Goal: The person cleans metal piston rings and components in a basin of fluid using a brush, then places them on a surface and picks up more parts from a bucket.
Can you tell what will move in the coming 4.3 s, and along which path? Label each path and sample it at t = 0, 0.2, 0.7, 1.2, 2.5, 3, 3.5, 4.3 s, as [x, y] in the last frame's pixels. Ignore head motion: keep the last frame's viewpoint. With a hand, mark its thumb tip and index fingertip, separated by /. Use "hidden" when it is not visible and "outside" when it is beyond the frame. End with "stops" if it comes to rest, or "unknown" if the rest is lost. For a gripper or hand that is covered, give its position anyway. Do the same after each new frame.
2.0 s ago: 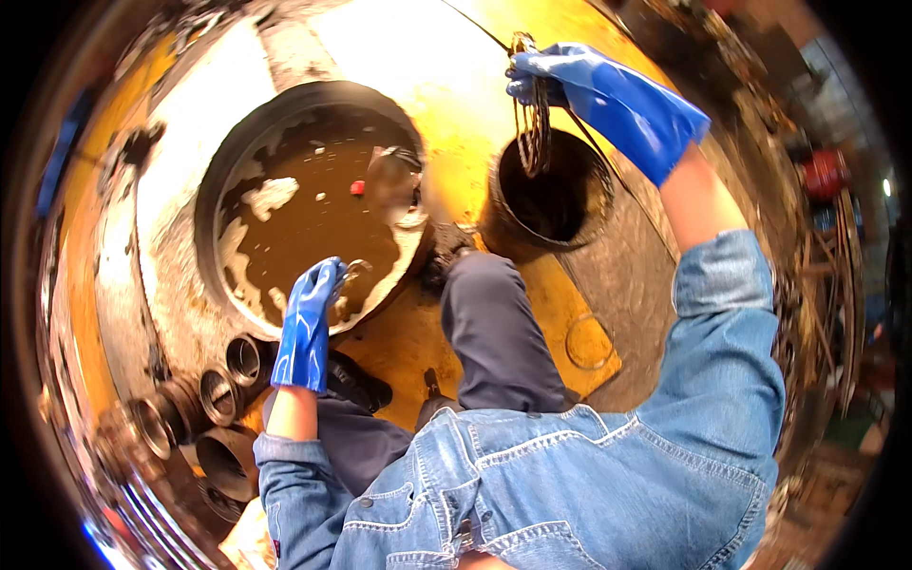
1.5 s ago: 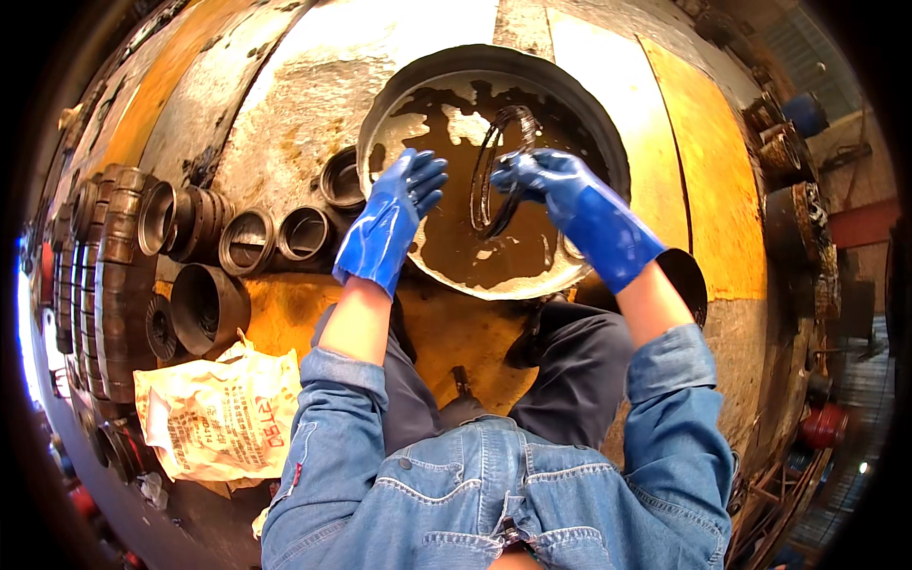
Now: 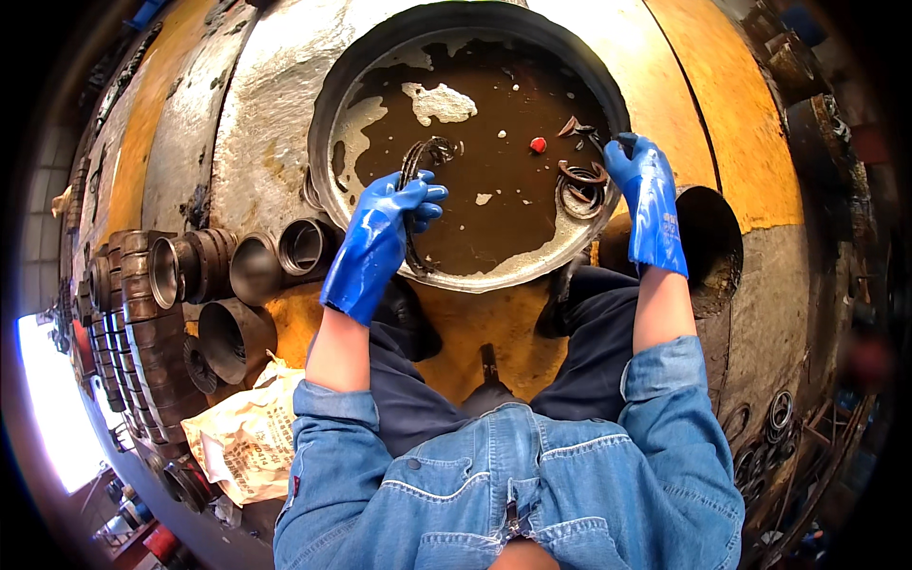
bunch of metal piston rings: [425, 199] [435, 193] [439, 179] [447, 173] [454, 189] [429, 193] [432, 194] [423, 204]
brush with red-tipped black handle: [537, 145] [537, 145] hidden hidden [555, 170] [491, 136] [510, 132] [438, 214]
left hand: [422, 181]/[428, 177] [438, 183]/[439, 177] [433, 172]/[432, 169] [441, 165]/[436, 163] [401, 158]/[422, 150] [400, 195]/[406, 173] [421, 195]/[420, 168] [396, 165]/[418, 164]
right hand: [612, 144]/[622, 143] [581, 146]/[594, 140] [515, 201]/[525, 166] [468, 197]/[468, 183] [542, 162]/[547, 165] [474, 147]/[479, 158] [496, 126]/[495, 140] [422, 208]/[424, 212]

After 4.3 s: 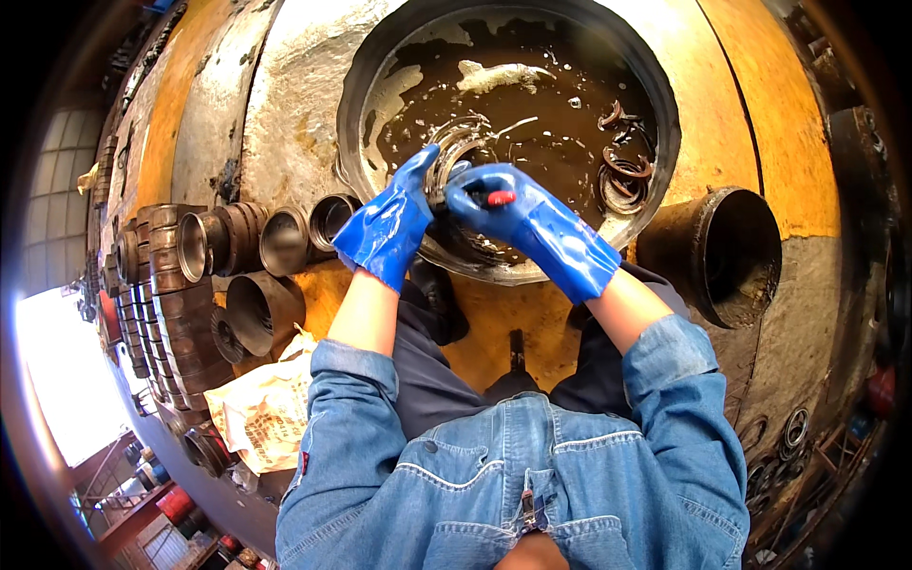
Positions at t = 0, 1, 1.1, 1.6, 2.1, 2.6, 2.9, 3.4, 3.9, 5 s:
brush with red-tipped black handle: [473, 202] [506, 138] [474, 144] [522, 109] [547, 127] [467, 134] [514, 112] [542, 121] [541, 113] [495, 115]
left hand: [431, 147]/[454, 147] [441, 184]/[451, 163] [445, 194]/[460, 165] [438, 182]/[447, 162] [438, 175]/[444, 165] [439, 170]/[450, 167] [433, 172]/[442, 167] [433, 172]/[443, 167] [439, 176]/[444, 173] [436, 177]/[444, 164]
right hand: [457, 195]/[458, 198] [506, 134]/[496, 129] [465, 142]/[460, 140] [501, 112]/[496, 129] [529, 125]/[537, 137] [467, 134]/[477, 146] [489, 114]/[489, 129] [521, 124]/[528, 135] [523, 107]/[524, 122] [475, 124]/[485, 139]

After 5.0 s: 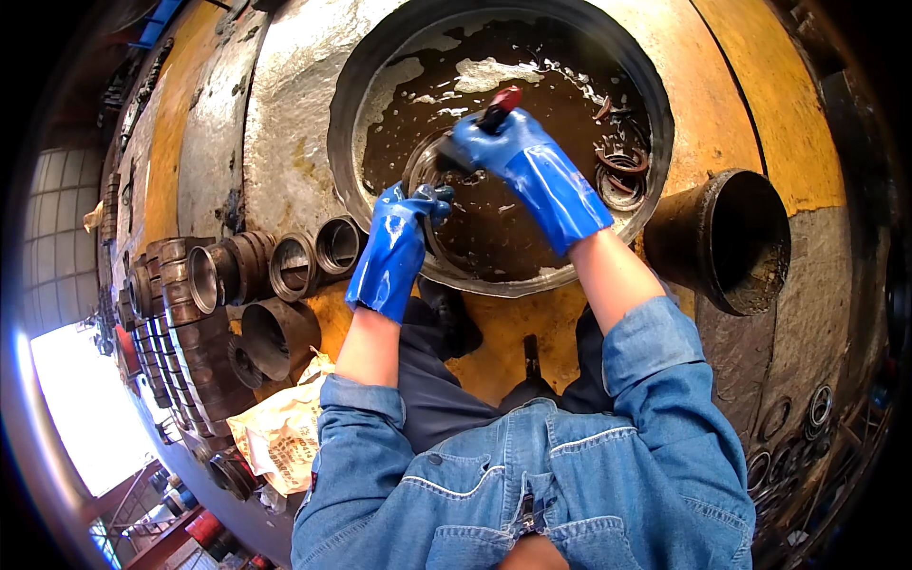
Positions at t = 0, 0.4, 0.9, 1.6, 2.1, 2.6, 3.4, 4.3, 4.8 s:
brush with red-tipped black handle: [482, 125] [530, 136] [529, 131] [516, 135] [520, 117] [538, 125] [561, 120] [524, 130] [507, 106]
right hand: [463, 137]/[475, 151] [519, 144]/[534, 145] [512, 143]/[528, 148] [496, 151]/[503, 157] [494, 123]/[502, 130] [525, 129]/[528, 140] [546, 120]/[549, 135] [500, 134]/[512, 142] [474, 113]/[479, 122]

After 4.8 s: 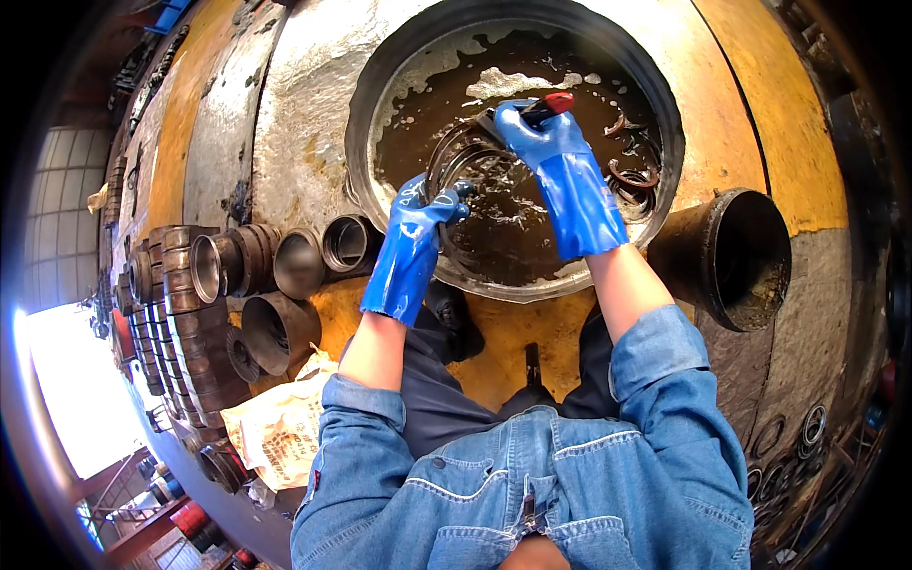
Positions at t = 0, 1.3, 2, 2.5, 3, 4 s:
bunch of metal piston rings: [465, 194] [456, 204] [463, 198] [464, 204] [489, 175] [456, 198]
brush with red-tipped black handle: [524, 115] [455, 192] [532, 214] [490, 151] [576, 139] [530, 124]
left hand: [455, 194]/[457, 175] [397, 157]/[448, 160] [424, 154]/[455, 167] [413, 151]/[463, 164] [479, 184]/[493, 181] [445, 198]/[447, 182]
right hand: [492, 120]/[496, 130] [442, 187]/[436, 179] [524, 217]/[527, 211] [465, 155]/[462, 160] [562, 138]/[567, 151] [504, 128]/[506, 146]

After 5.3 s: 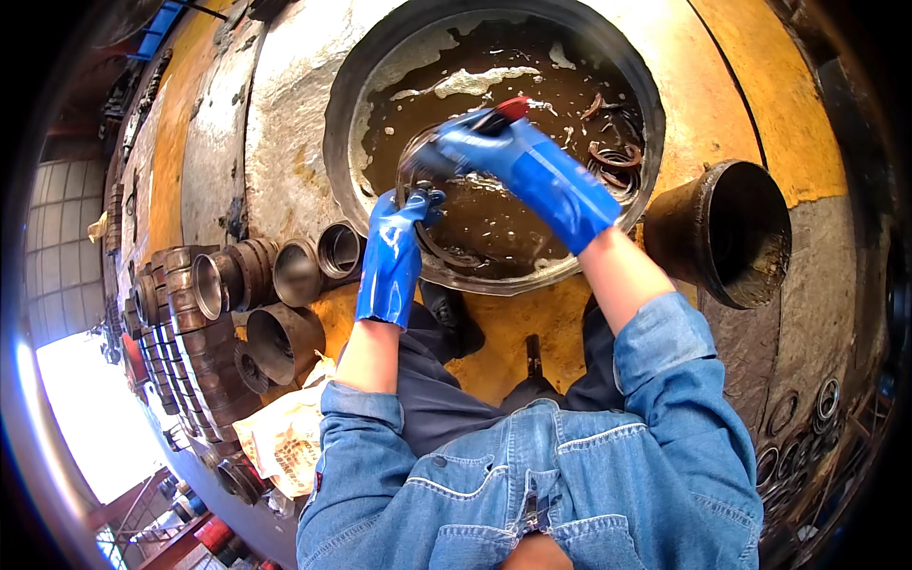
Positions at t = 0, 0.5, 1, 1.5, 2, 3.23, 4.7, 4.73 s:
brush with red-tipped black handle: [476, 133] [476, 121] [524, 141] [484, 123] [496, 122] [466, 120] [516, 121] [507, 118]
right hand: [456, 145]/[453, 152] [454, 131]/[451, 137] [509, 143]/[525, 147] [467, 130]/[480, 143] [476, 123]/[481, 138] [429, 135]/[432, 140] [495, 128]/[510, 138] [485, 129]/[497, 139]

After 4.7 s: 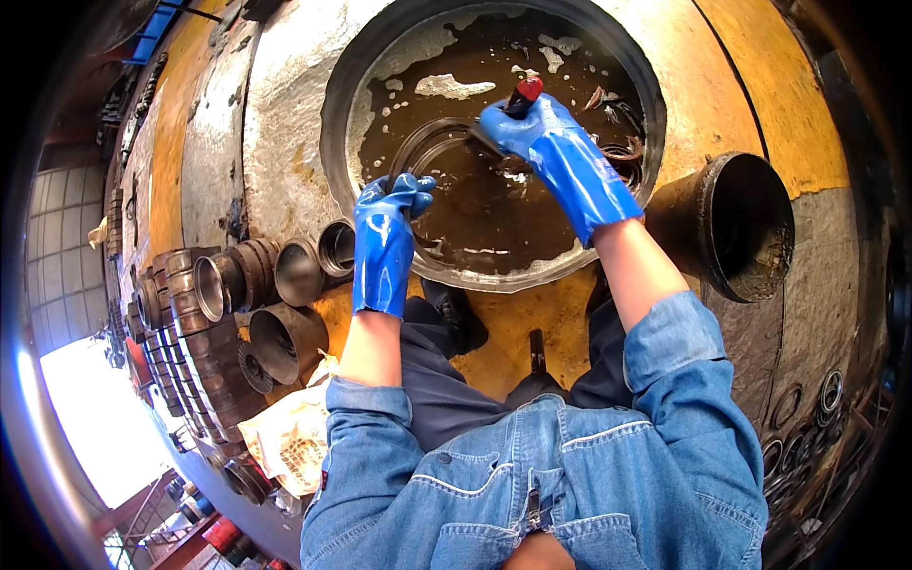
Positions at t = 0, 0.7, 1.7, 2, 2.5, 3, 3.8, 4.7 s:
brush with red-tipped black handle: [507, 113] [477, 127] [522, 125] [452, 150] [465, 129] [527, 134] [516, 119] [492, 119]
left hand: [411, 177]/[416, 180] [409, 180]/[411, 180] [405, 175]/[409, 175] [413, 178]/[414, 173] [408, 178]/[410, 173] [427, 179]/[444, 172] [393, 174]/[410, 175] [408, 175]/[420, 169]
right hand: [485, 124]/[498, 133] [465, 131]/[476, 144] [505, 133]/[517, 141] [435, 152]/[429, 150] [440, 132]/[441, 140] [513, 141]/[527, 144] [499, 125]/[502, 141] [482, 119]/[488, 137]

